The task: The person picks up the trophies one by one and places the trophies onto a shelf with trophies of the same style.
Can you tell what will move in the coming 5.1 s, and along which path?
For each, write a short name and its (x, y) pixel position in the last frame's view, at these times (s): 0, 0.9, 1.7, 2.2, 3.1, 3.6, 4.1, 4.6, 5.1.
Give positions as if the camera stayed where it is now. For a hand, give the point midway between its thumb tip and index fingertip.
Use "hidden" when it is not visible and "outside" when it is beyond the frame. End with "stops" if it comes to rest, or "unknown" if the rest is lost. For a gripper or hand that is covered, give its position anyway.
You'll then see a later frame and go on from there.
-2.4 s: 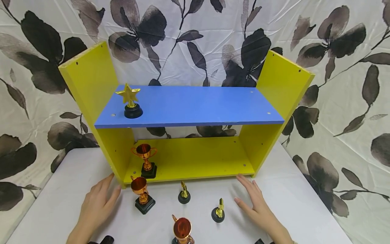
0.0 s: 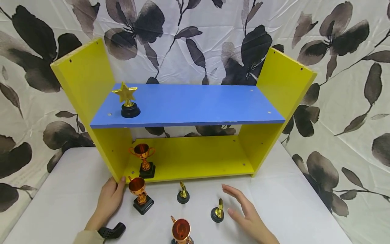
right hand: (221, 195) (218, 199) (213, 205) (211, 209) (211, 207) (211, 206) stops

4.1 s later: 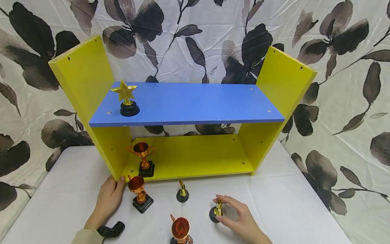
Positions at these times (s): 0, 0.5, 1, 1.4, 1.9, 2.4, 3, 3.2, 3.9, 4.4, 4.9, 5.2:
gold star trophy with black base: (217, 211) (217, 210) (218, 209) (218, 209) (218, 208) (219, 207) (218, 206) (218, 205) (216, 203) (215, 202) (215, 200) (213, 198)
right hand: (211, 205) (211, 205) (212, 203) (212, 203) (212, 202) (212, 201) (211, 199) (211, 198) (209, 195) (208, 193) (207, 191) (205, 190)

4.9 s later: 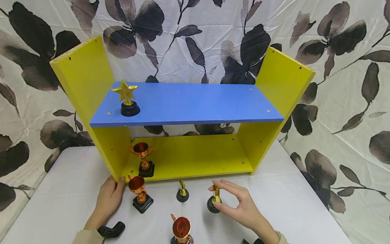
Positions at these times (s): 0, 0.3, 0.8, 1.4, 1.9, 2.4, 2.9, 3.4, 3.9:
gold star trophy with black base: (215, 199) (214, 198) (211, 195) (210, 188) (210, 183) (209, 180) (210, 176) (211, 174) (212, 169)
right hand: (207, 191) (206, 189) (203, 188) (204, 181) (204, 175) (204, 172) (204, 169) (206, 166) (206, 160)

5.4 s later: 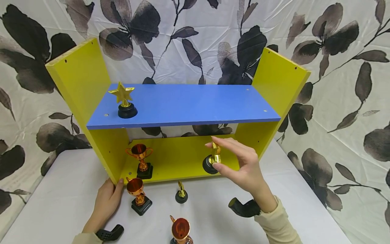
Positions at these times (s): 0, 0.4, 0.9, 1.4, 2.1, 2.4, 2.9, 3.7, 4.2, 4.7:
gold star trophy with black base: (213, 159) (214, 157) (216, 150) (217, 142) (217, 133) (214, 131) (210, 122) (202, 115) (201, 108) (201, 106)
right hand: (208, 150) (208, 147) (210, 140) (211, 134) (213, 123) (209, 119) (204, 112) (196, 102) (194, 98) (193, 97)

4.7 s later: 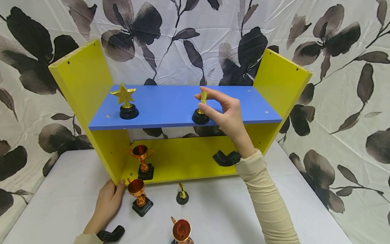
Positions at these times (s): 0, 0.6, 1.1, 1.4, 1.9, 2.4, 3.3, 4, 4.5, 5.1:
right hand: (195, 98) (195, 97) (195, 94) (196, 94) (196, 94) (196, 93) (199, 94) (203, 93) stops

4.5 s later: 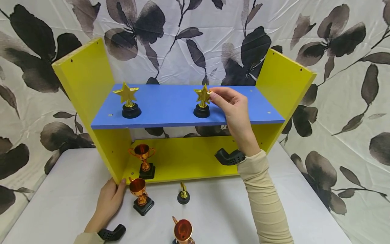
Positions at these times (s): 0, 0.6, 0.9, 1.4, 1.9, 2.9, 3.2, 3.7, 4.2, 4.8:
right hand: (205, 92) (205, 92) (205, 91) (204, 91) (203, 91) (203, 91) (208, 89) (215, 97) (219, 111) (216, 129)

